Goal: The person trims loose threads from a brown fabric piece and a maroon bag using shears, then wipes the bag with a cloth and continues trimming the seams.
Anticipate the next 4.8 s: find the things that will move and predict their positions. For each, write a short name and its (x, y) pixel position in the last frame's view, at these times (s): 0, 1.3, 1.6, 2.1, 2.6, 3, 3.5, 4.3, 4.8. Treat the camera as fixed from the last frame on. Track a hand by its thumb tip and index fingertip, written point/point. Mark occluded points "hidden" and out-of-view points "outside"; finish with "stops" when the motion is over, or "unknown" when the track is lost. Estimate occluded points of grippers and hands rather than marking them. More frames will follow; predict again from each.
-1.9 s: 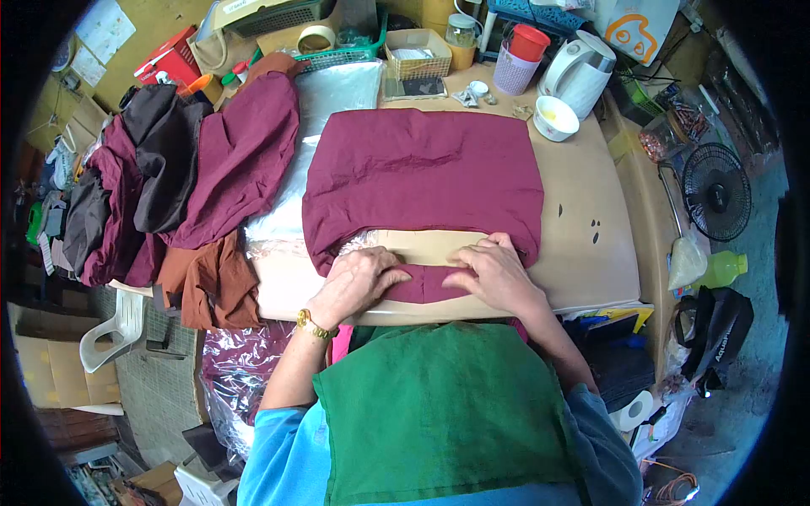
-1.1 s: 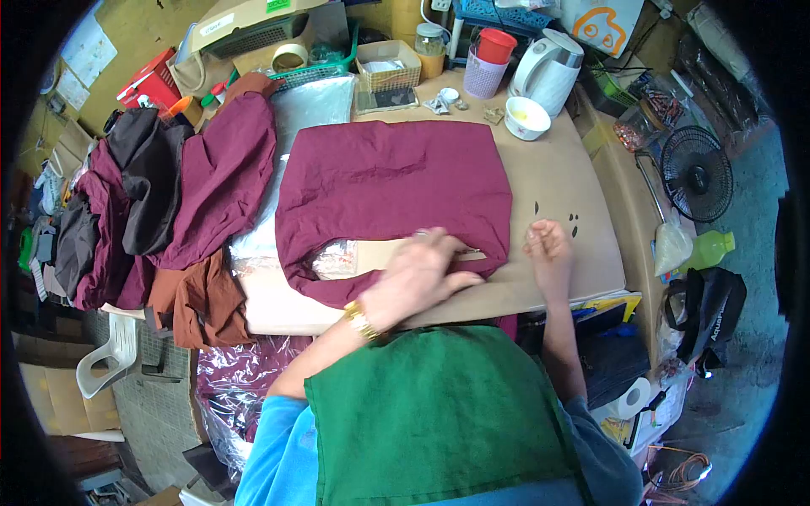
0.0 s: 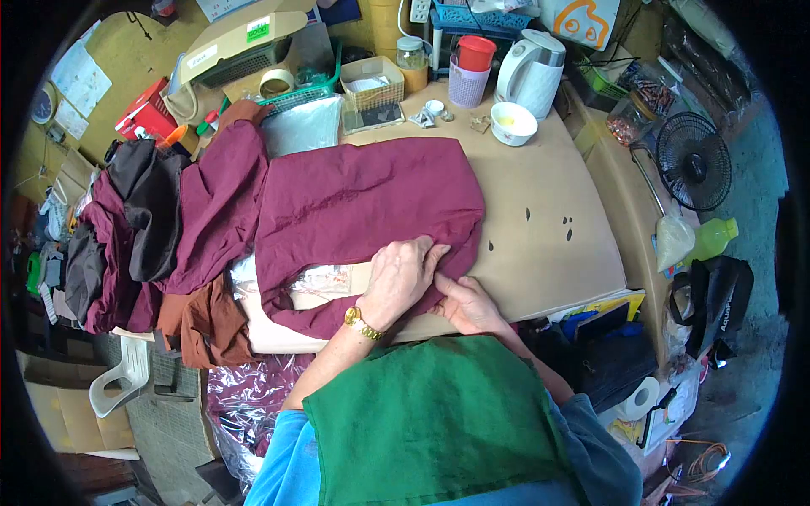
maroon fabric shoulder bag: (371, 206) (359, 203) (358, 197) (357, 196) (362, 193) (364, 194) (364, 193) (365, 188) (355, 183)
left hand: (443, 245)/(423, 255) (435, 260)/(410, 232) (413, 282)/(390, 276) (419, 236)/(397, 242) (410, 274)/(384, 269) (402, 294)/(393, 281) (414, 282)/(389, 274) (406, 251)/(381, 256) (399, 334)/(401, 311)
right hand: (440, 270)/(430, 264) (452, 228)/(434, 223) (453, 215)/(444, 207) (434, 235)/(424, 231) (424, 246)/(424, 229) (454, 224)/(453, 213) (457, 227)/(437, 221) (423, 294)/(419, 295) (392, 238)/(400, 234)

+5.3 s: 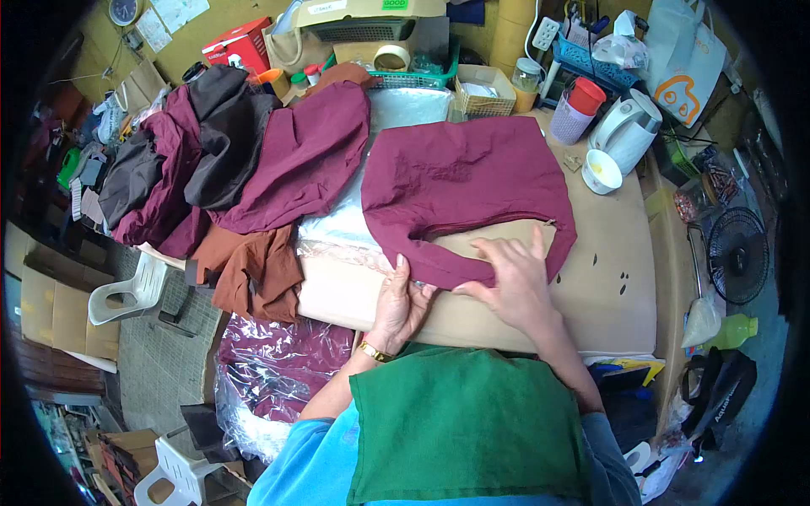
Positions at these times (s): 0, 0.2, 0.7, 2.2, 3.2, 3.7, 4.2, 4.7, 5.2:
maroon fabric shoulder bag: (466, 177) (460, 180) (481, 218) (485, 219) (484, 218) (486, 221) (487, 233) (482, 233) (479, 232)
black thread snips: hidden hidden hidden hidden hidden hidden (513, 175) (513, 175) (550, 165)
left hand: (398, 254)/(416, 246) (393, 256)/(408, 252) (355, 264)/(352, 259) (476, 280)/(475, 267) (475, 271)/(471, 265) (478, 275)/(472, 269) (485, 283)/(482, 282) (480, 286)/(480, 284) (481, 276)/(476, 276)
right hand: (469, 269)/(483, 257) (445, 279)/(462, 279) (550, 281)/(547, 271) (498, 279)/(499, 270) (493, 271)/(494, 271) (503, 259)/(503, 258) (568, 172)/(568, 167) (514, 172)/(523, 157) (552, 171)/(547, 166)

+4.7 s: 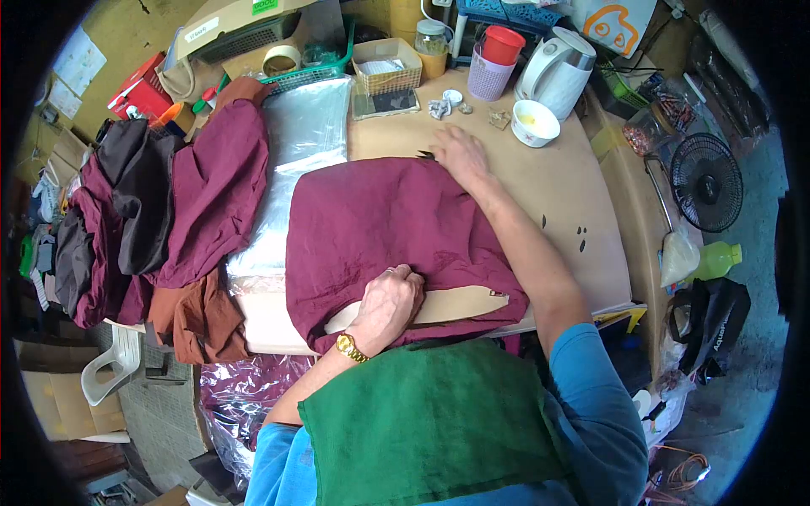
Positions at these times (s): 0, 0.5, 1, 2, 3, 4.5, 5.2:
black thread snips: (428, 156) (464, 134) (446, 293) (433, 300) (425, 284) (425, 283) (414, 254)
left hand: (415, 285)/(415, 282) (412, 276)/(408, 276) (412, 286)/(414, 278) (410, 272)/(405, 276) (390, 277)/(386, 275) (377, 289)/(378, 274) (390, 284)/(389, 281)
right hand: (432, 147)/(439, 128) (472, 137)/(466, 132) (446, 294)/(450, 272) (432, 297)/(438, 283) (418, 280)/(421, 268) (420, 288)/(428, 275) (406, 263)/(412, 267)

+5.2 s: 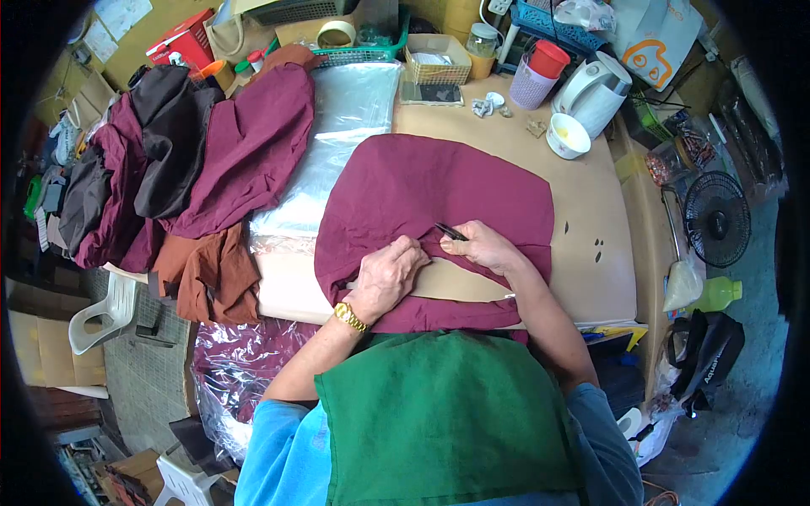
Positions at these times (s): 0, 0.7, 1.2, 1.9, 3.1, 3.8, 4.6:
maroon fabric shoulder bag: (435, 202) (430, 200) (427, 200) (435, 218) (422, 193) (409, 189) (416, 190)
black thread snips: (452, 233) (422, 264) hidden hidden (533, 163) stops
left hand: (423, 260)/(424, 256) (405, 271)/(400, 271) (406, 275)/(400, 274) (348, 193)/(329, 161) (378, 246)/(369, 223) (427, 265)/(404, 242) (502, 237)/(481, 244)
right hand: (439, 244)/(444, 249) (437, 264)/(426, 256) (429, 260)/(428, 256) (534, 153)/(535, 153) (503, 278)/(511, 223) (493, 255)/(501, 254) (516, 252)/(502, 239)

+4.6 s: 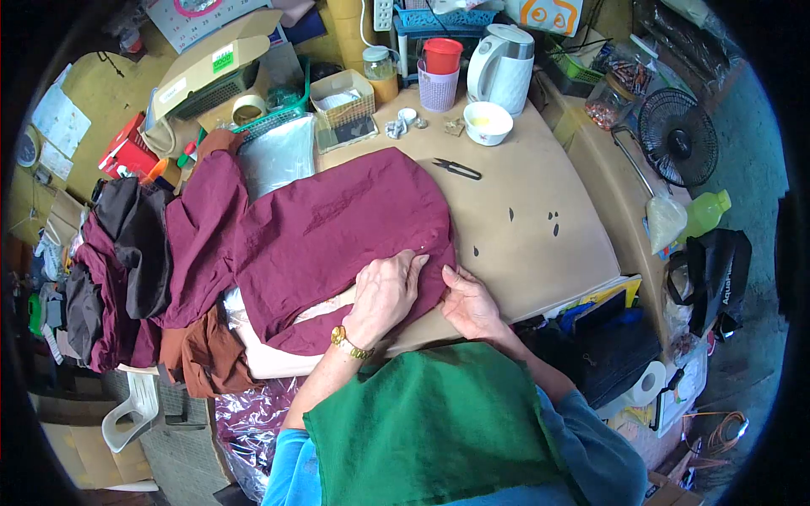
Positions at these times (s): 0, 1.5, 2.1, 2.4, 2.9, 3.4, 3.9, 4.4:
maroon fabric shoulder bag: (344, 234) (403, 239) (398, 259) (395, 255) (388, 246) (388, 246) (389, 258) (385, 262)
small white cloth: (395, 128) (395, 128) (395, 128) (395, 128) (388, 134) (389, 193) (392, 285) (403, 301)
left hand: (423, 255)/(408, 267) (310, 215)/(305, 210) (297, 218)/(295, 225) (391, 280)/(370, 240) (394, 268)/(373, 228) unknown
right hand: (448, 262)/(434, 253) (463, 165)/(462, 153) (464, 185)/(469, 191) (426, 148)/(427, 143) (389, 128)/(387, 127) (390, 103)/(393, 102) (398, 282)/(398, 280) (409, 307)/(404, 308)

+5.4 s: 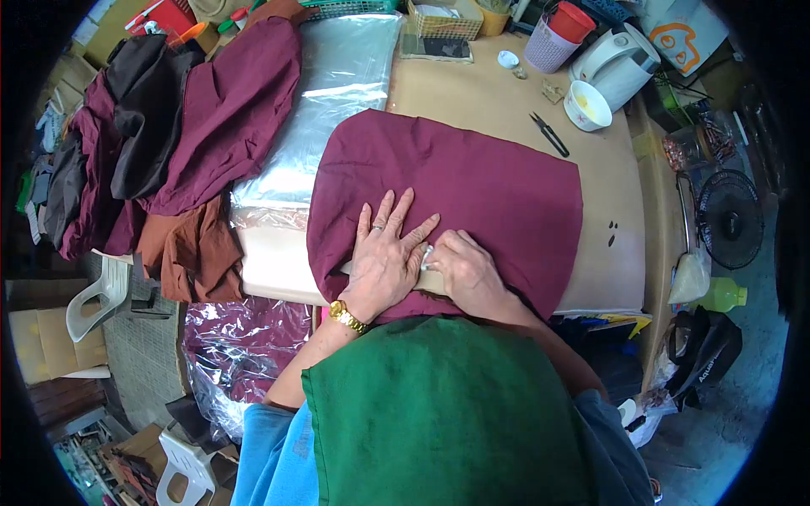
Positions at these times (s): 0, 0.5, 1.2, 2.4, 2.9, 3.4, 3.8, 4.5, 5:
small white cloth: (428, 257) (464, 257) (441, 248) (473, 244) (454, 264) (459, 273) (462, 277) (454, 274) (454, 273)
left hand: (424, 244)/(436, 216) (423, 258)/(434, 229) (425, 235)/(415, 229) (423, 245)/(421, 235) (438, 252)/(427, 282) (428, 273)/(425, 249) (461, 284)/(458, 257) (350, 254)/(358, 278) (440, 271)/(441, 262)
right hand: (444, 263)/(438, 262) (469, 258)/(466, 257) (451, 249)/(454, 246) (468, 232)/(470, 237) (457, 248)/(458, 253) (462, 253)/(465, 258) (464, 255)/(468, 263) (459, 250)/(464, 261) (455, 251)/(461, 259)

